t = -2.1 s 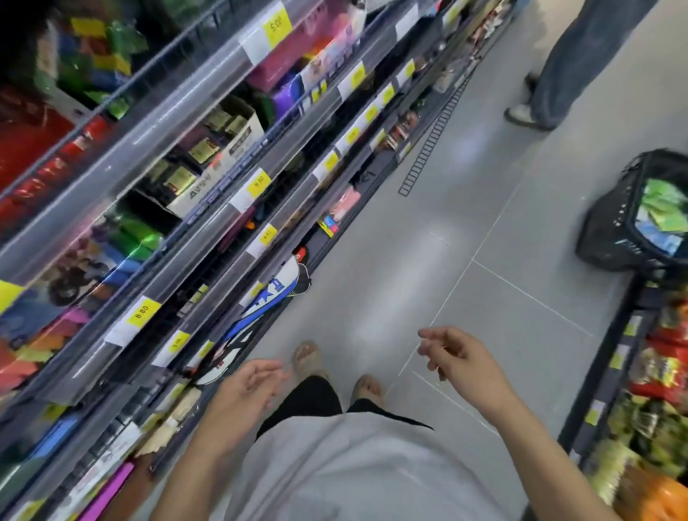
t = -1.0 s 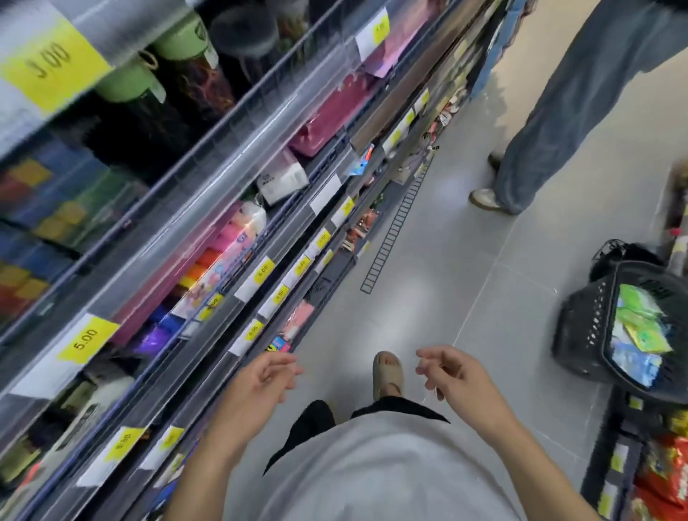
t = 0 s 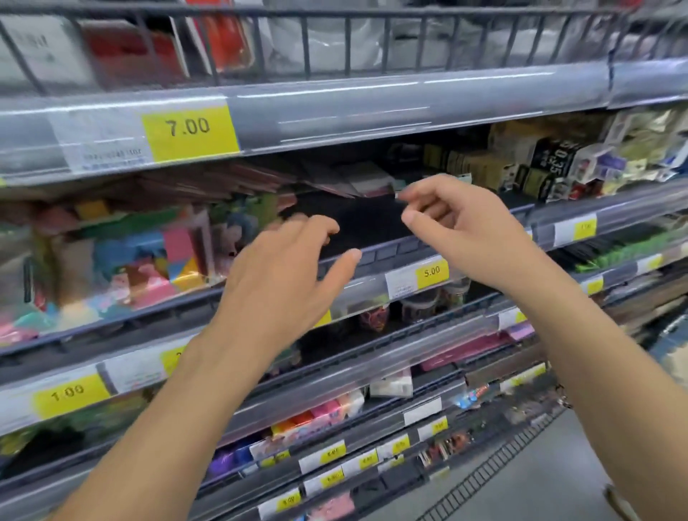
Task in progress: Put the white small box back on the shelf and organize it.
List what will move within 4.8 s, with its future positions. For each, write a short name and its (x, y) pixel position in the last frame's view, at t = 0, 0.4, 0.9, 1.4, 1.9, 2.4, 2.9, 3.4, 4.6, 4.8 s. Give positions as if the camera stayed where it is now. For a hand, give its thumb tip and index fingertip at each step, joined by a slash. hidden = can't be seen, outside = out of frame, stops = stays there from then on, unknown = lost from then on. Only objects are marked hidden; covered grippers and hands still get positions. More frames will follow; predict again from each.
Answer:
bunch of small white and teal boxes: hidden hidden hidden (393, 183) (386, 197) (388, 180) (373, 187) (370, 193) (358, 193) (355, 194)
left hand: (357, 250)/(336, 228) (351, 266)/(328, 266) (370, 235)/(343, 229) (385, 194)/(393, 199) (395, 193)/(391, 201) (398, 174)/(396, 193) (377, 179)/(377, 179) (388, 189)/(379, 190) (380, 207)/(368, 204) (374, 205)/(369, 200)
right hand: (407, 214)/(398, 204) (416, 197)/(402, 171) (416, 186)/(397, 176) (413, 178)/(411, 166) (458, 180)/(450, 177) (410, 198)/(408, 183) (439, 187)/(438, 173) (460, 210)/(456, 190) (400, 203)/(392, 174) (395, 201)/(387, 184)

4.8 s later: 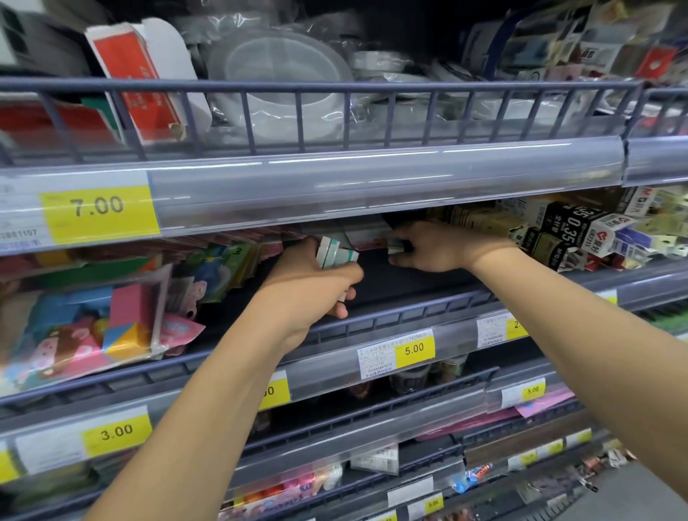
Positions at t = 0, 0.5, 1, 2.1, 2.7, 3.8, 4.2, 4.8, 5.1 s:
bunch of small white and teal boxes: (335, 255) (331, 249) (335, 253) (332, 252) (336, 260) (290, 393) outside outside outside
small white and teal box: hidden hidden (460, 241) hidden (447, 239) (408, 390) outside outside outside
left hand: (356, 268)/(350, 263) (350, 246)/(349, 249) (364, 268)/(362, 259) (381, 261)/(370, 256) (367, 278)/(359, 267) (332, 426)/(324, 388) outside outside outside
right hand: (388, 258)/(382, 237) (382, 269)/(377, 223) (358, 291)/(354, 237) (377, 286)/(370, 235) (421, 248)/(419, 220) (400, 404)/(395, 380) outside outside outside

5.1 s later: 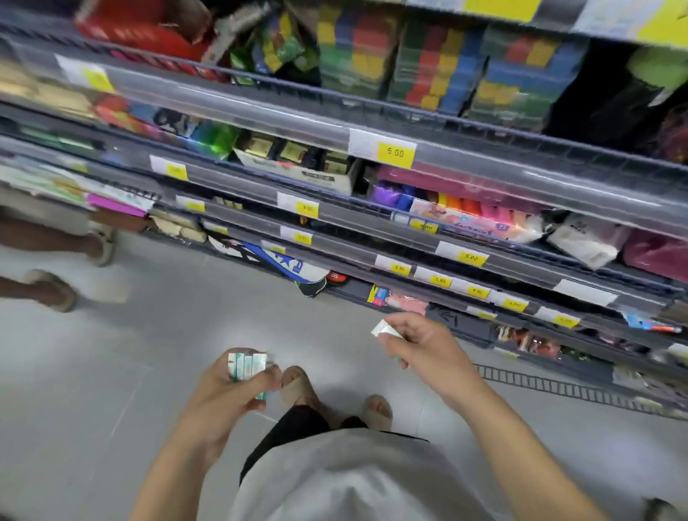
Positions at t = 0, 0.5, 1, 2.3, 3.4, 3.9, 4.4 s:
bunch of small white and teal boxes: (247, 367) (80, 393) outside outside outside outside outside
small white and teal box: (386, 331) (200, 330) (160, 278) outside outside outside outside
left hand: (283, 380)/(270, 362) (110, 394)/(113, 383) (6, 321)/(28, 316) outside outside outside outside
right hand: (381, 334)/(377, 322) (193, 337)/(194, 323) (156, 284)/(153, 279) outside outside outside outside

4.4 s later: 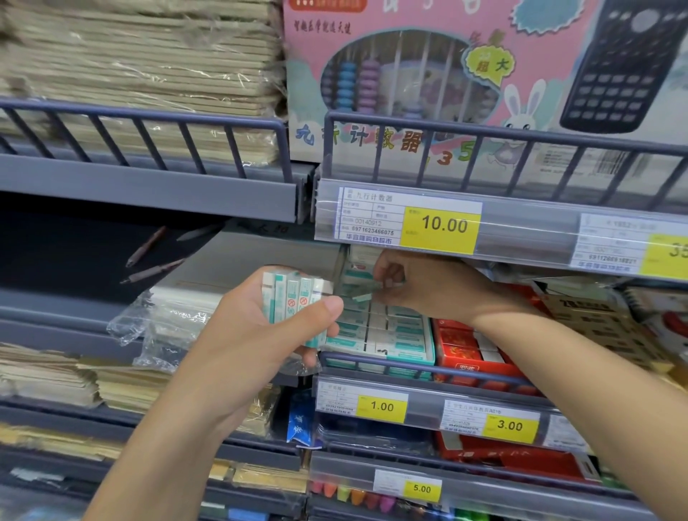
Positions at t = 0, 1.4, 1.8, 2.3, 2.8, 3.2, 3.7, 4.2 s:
bunch of small white and teal boxes: (295, 299) (329, 311) (319, 309) (311, 315) (303, 312) (305, 308) (308, 308) (287, 302)
left hand: (338, 300)/(325, 291) (367, 315)/(359, 307) (354, 309)/(344, 299) (344, 310)/(338, 303) (338, 306)/(334, 299) (340, 304)/(335, 296) (342, 304)/(344, 297) (333, 298)/(333, 296)
right hand: (372, 297)/(377, 285) (361, 333)/(358, 297) (403, 300)/(392, 272) (397, 294)/(391, 289) (395, 296)/(387, 286) (400, 293)/(388, 290) (347, 322)/(338, 309) (353, 327)/(354, 283)

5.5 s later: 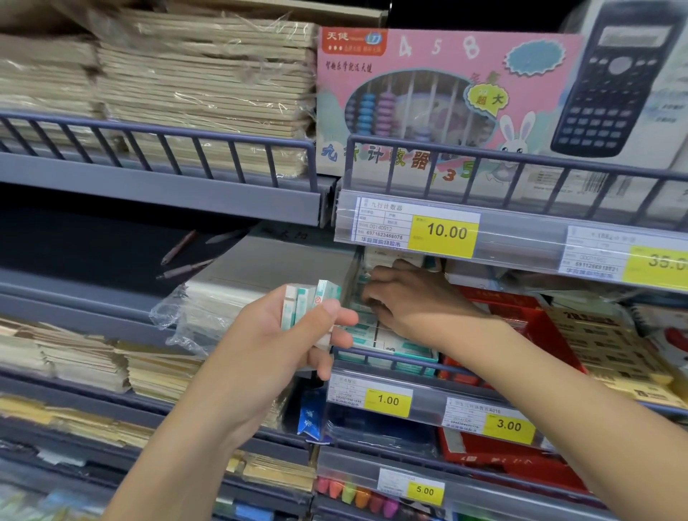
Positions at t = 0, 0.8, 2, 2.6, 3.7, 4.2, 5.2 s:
bunch of small white and teal boxes: (308, 306) (303, 312) (316, 306) (324, 313) (298, 299) (315, 309) (416, 288)
small white and teal box: hidden hidden hidden (344, 319) (386, 301) (363, 314) hidden
left hand: (331, 302)/(341, 308) (340, 302)/(343, 318) (345, 301)/(346, 299) (344, 299)/(352, 307) (315, 295)/(319, 293) (331, 302)/(348, 299) (382, 319)/(381, 311)
right hand: (370, 299)/(364, 298) (380, 295)/(374, 288) (410, 310)/(402, 306) (354, 322)/(346, 297) (391, 300)/(384, 287) (371, 317)/(364, 311) (418, 276)/(403, 269)

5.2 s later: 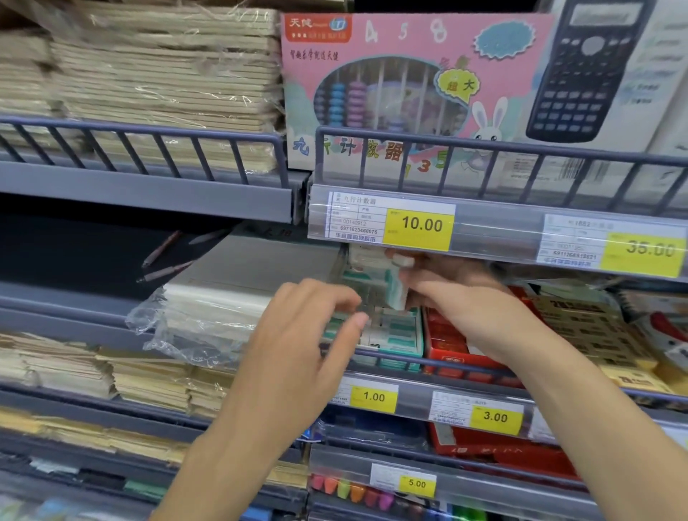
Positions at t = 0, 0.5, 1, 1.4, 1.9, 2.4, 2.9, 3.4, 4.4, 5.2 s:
bunch of small white and teal boxes: (398, 283) (397, 313) hidden hidden hidden hidden hidden hidden hidden hidden
left hand: (362, 316)/(361, 307) (378, 350)/(370, 354) (370, 325)/(372, 334) (366, 320)/(381, 284) (372, 329)/(382, 291) (366, 335)/(380, 298) (464, 311)/(469, 279) (454, 316)/(459, 292) stops
right hand: (398, 270)/(385, 264) (390, 318)/(377, 318) (383, 319)/(378, 309) (389, 325)/(373, 296) (381, 336)/(373, 289) (382, 340)/(372, 295) (507, 307)/(496, 290) (492, 305)/(481, 294) (487, 309)/(494, 302) (495, 312)/(489, 282)

